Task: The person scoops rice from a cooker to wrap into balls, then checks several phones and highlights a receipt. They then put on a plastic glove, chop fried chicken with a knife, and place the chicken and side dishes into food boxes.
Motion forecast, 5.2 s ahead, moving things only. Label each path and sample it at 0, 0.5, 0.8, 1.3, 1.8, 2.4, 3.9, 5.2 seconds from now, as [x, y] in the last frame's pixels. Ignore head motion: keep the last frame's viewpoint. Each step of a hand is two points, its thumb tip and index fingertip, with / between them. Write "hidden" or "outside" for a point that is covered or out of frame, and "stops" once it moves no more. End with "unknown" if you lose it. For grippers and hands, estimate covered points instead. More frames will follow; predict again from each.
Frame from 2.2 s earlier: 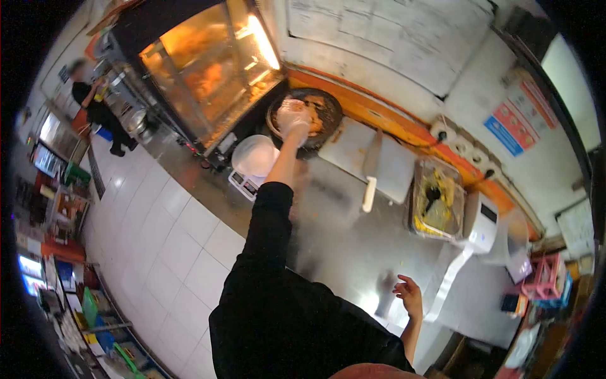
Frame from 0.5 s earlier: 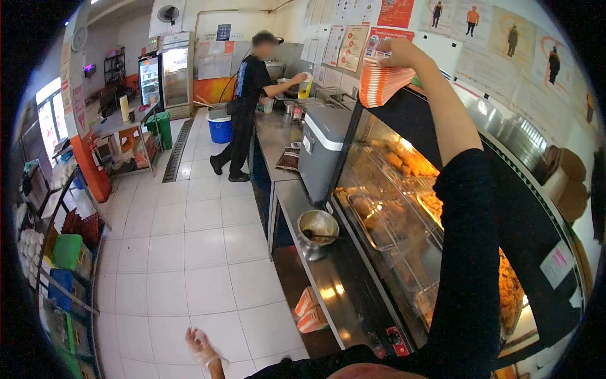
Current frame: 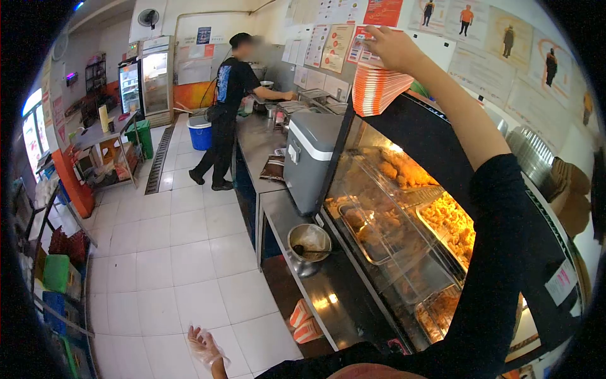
white paper food box with orange and green lid: hidden [408, 34] [421, 47] [434, 53] [498, 261] outside outside outside
small fried chicken pieces: [474, 357] [474, 357] [474, 357] [474, 357] [474, 357] [474, 357] [482, 357] outside
left hand: [207, 334]/[189, 325] [213, 344]/[194, 333] [216, 343]/[197, 334] [263, 302]/[244, 287] [248, 298]/[229, 286] [324, 329]/[311, 315] [485, 366]/[492, 356] [476, 355]/[475, 349]
right hand: [378, 49]/[371, 39] [384, 47]/[383, 38] [384, 70]/[394, 44] [414, 42]/[416, 40] [378, 43]/[380, 36] outside outside unknown

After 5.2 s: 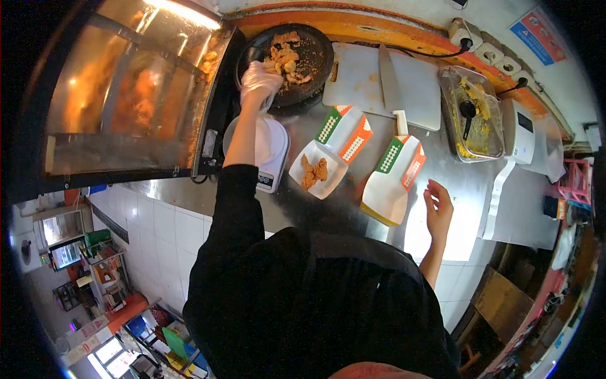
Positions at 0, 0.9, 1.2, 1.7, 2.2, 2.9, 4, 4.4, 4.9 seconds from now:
white paper food box with orange and green lid: [392, 180] [392, 180] [392, 180] [392, 180] [392, 180] [392, 180] [380, 176] [371, 170] [371, 170]
small fried chicken pieces: [313, 171] [313, 171] [313, 171] [313, 171] [313, 171] [313, 171] [313, 171] [318, 174] [325, 178]
large fried chicken piece: [281, 57] [281, 44] [287, 110] [321, 165] [321, 165] [321, 165] [321, 165] [322, 158] [328, 171]
handful of round fried side-dish pieces: [289, 68] [289, 68] [289, 68] [289, 68] [289, 68] [310, 59] [382, 203] [378, 191] [378, 191]
left hand: [274, 66]/[265, 62] [274, 38]/[278, 30] [280, 102]/[291, 96] [332, 139]/[331, 130] [275, 54]/[274, 42] [317, 61]/[315, 48] [376, 208]/[372, 189] [328, 163]/[320, 143] [320, 159]/[338, 152]
right hand: [427, 189]/[430, 179] [430, 189]/[432, 180] [425, 185]/[428, 175] [426, 192]/[429, 181] [428, 197]/[432, 186] [428, 196]/[431, 183] [405, 215]/[413, 202] [408, 207]/[416, 196] [409, 216]/[415, 204]

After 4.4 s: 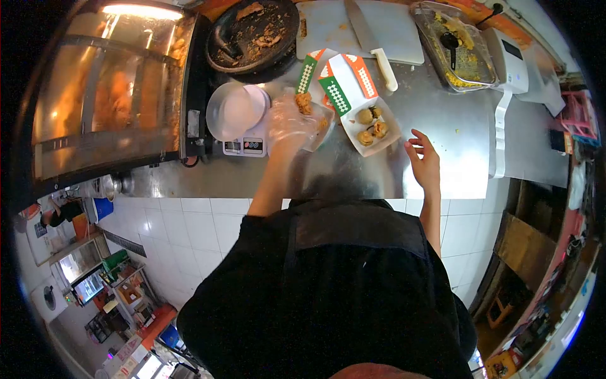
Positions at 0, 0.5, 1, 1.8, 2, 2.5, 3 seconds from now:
large fried chicken piece: [304, 104] [313, 117] [313, 112] stops
left hand: [312, 108]/[299, 91] [303, 108]/[319, 95] [289, 126]/[289, 112] [221, 75]/[278, 49] [191, 98]/[253, 60] [195, 161]/[209, 126] [282, 106]/[282, 91]
right hand: [408, 140]/[414, 129] [411, 150]/[415, 138] [409, 147]/[412, 133] [352, 84]/[350, 72] [292, 51]/[291, 42] [222, 35]/[222, 28] [387, 78]/[392, 75]

